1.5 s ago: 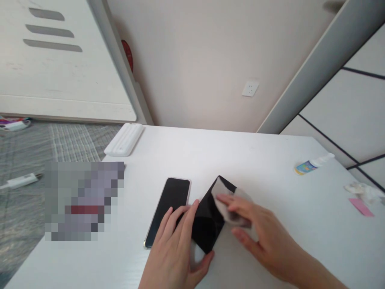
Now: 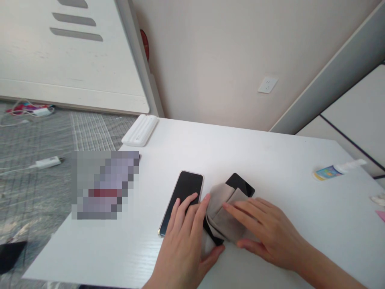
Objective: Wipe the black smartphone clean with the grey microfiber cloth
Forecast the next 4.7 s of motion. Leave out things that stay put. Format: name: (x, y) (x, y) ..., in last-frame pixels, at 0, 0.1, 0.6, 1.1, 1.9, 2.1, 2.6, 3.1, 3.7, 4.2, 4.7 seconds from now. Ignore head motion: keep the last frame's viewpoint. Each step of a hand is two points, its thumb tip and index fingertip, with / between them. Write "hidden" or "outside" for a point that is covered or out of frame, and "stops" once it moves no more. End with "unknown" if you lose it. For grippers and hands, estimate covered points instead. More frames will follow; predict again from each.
black smartphone with square corners: (227, 209) (227, 208) (226, 209) (225, 209) (229, 213) (229, 213) (231, 213) stops
grey microfiber cloth: (227, 212) (228, 212) (232, 216) (235, 216) (226, 201) (230, 203) (240, 206) (231, 232) (229, 225) (227, 233) (238, 206)
left hand: (211, 238)/(210, 198) (211, 239)/(209, 199) (212, 236)/(216, 212) (213, 239)/(211, 212) (223, 240)/(221, 211) (225, 242)/(222, 214) (214, 239)/(218, 216) (209, 241)/(215, 205) (208, 239)/(212, 202) (215, 239)/(212, 201) (217, 239)/(211, 200)
right hand: (234, 250)/(224, 207) (236, 234)/(226, 211) (254, 219)/(244, 208) (271, 231)/(260, 220) (231, 203)/(223, 195) (245, 220)/(234, 204) (284, 240)/(268, 231) (232, 269)/(221, 222) (232, 252)/(224, 210) (228, 263)/(217, 213) (228, 248)/(226, 199)

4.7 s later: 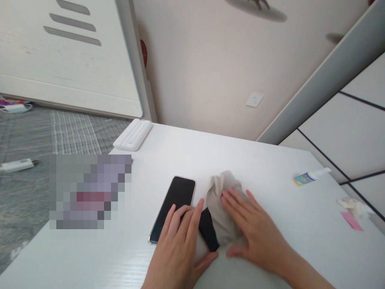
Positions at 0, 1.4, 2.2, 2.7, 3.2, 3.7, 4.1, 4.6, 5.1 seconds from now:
grey microfiber cloth: (229, 210) (232, 197) (215, 233) (230, 210) (222, 223) (218, 223) (215, 229) (216, 226) (233, 209)
left hand: (208, 244)/(203, 203) (201, 242)/(202, 201) (193, 245)/(202, 201) (206, 247)/(203, 201) (202, 245)/(204, 200) (205, 248)/(204, 201) (207, 246)/(204, 201) (196, 241)/(204, 200) (206, 245)/(204, 200)
right hand: (219, 251)/(218, 203) (224, 244)/(223, 200) (217, 257)/(205, 225) (222, 254)/(226, 206) (223, 255)/(221, 211) (217, 250)/(215, 207) (217, 270)/(207, 220) (220, 276)/(210, 215) (229, 264)/(228, 208)

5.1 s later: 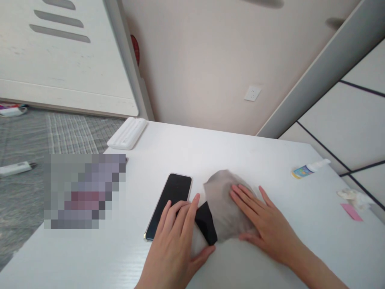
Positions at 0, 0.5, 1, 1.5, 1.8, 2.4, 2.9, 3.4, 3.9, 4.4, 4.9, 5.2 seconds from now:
black smartphone with square corners: (221, 211) (223, 213) (223, 213) (222, 213) (222, 213) (222, 212) (222, 212) (223, 213) (221, 213) (227, 213) (233, 224) (234, 223)
grey microfiber cloth: (230, 206) (217, 229) (217, 221) (231, 192) (230, 194) (224, 197) (216, 213) (218, 234) (235, 202) (237, 203) (223, 241) (237, 213)
left hand: (203, 242)/(200, 198) (198, 240)/(200, 198) (200, 244)/(200, 198) (199, 238)/(200, 198) (200, 241)/(200, 199) (200, 241)/(199, 200) (202, 242)/(200, 198) (194, 241)/(200, 199) (210, 244)/(199, 205) (200, 239)/(212, 222) (203, 250)/(218, 243) (197, 249)/(218, 232)
right hand: (226, 261)/(225, 205) (221, 251)/(212, 217) (219, 245)/(215, 207) (218, 238)/(223, 194) (219, 245)/(222, 196) (216, 249)/(216, 198) (219, 255)/(212, 203) (231, 264)/(219, 224) (229, 237)/(230, 192) (230, 259)/(237, 198) (222, 274)/(215, 227) (228, 265)/(232, 205)

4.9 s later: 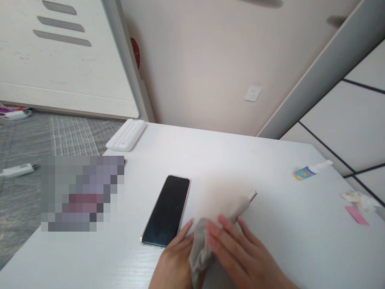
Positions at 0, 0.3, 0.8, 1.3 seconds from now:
grey microfiber cloth: (220, 245) (235, 215) (221, 241) (234, 212)
left hand: (199, 254)/(215, 246) (194, 253)/(215, 235) (199, 257)/(215, 240) (200, 252)/(214, 234)
right hand: (219, 279)/(211, 230) (225, 270)/(229, 207) (218, 264)/(214, 224) (218, 256)/(227, 204)

